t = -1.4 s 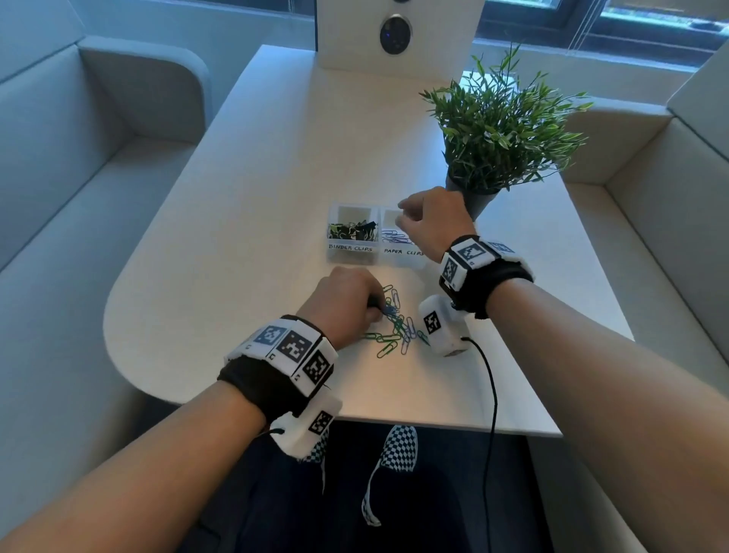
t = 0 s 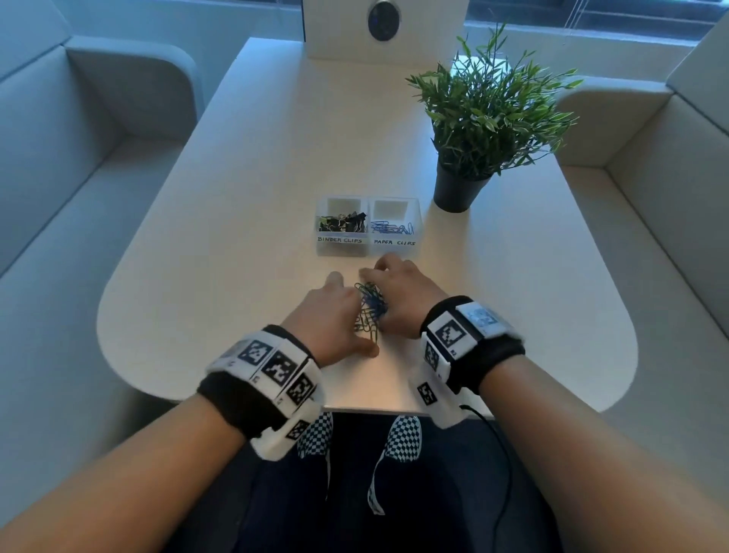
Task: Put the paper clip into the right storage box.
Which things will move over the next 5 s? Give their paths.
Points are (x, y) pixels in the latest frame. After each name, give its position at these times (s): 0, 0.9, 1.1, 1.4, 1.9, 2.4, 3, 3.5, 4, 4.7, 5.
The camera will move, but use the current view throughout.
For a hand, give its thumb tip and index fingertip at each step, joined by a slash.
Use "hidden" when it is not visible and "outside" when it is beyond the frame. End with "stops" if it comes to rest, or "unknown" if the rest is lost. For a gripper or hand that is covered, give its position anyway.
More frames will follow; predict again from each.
bunch of colored paper clips: (370, 308) (373, 305) (387, 312) (387, 312) (387, 312) (370, 308) (379, 304) (379, 306) (368, 300) (357, 322) (367, 309)
left hand: (379, 353)/(354, 316) (354, 292)/(364, 294) (351, 296)/(359, 298) (362, 275)/(370, 274) (401, 205)/(412, 203) (351, 309)/(359, 303) (385, 324)/(367, 300) (375, 316)/(375, 308) (398, 211)/(395, 207) (394, 199)/(397, 208) (371, 322)/(351, 308)
right hand: (375, 319)/(363, 279) (386, 296)/(379, 301) (396, 259)/(390, 258) (397, 212)/(400, 223) (411, 323)/(381, 277) (391, 293)/(377, 275) (392, 313)/(376, 295) (388, 307)/(381, 305) (387, 305)/(359, 278) (371, 311)/(367, 315) (386, 271)/(375, 267)

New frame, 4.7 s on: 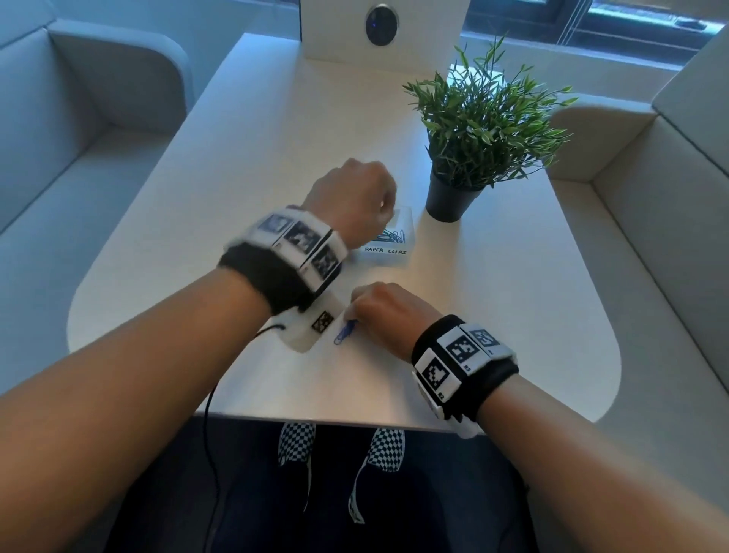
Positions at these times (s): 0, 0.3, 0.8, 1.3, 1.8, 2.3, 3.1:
bunch of colored paper clips: (345, 331) (355, 317) hidden hidden hidden hidden hidden
left hand: (387, 207)/(390, 216) (359, 332)/(339, 316) (337, 308)/(344, 309) (339, 268)/(346, 262) (371, 222)/(387, 224) (361, 258)/(373, 259) (371, 318)/(363, 310)
right hand: (359, 320)/(355, 324) (376, 279)/(365, 275) (379, 217)/(373, 214) (371, 310)/(365, 311) (359, 322)/(356, 323) (370, 292)/(363, 284) (389, 325)/(372, 309)

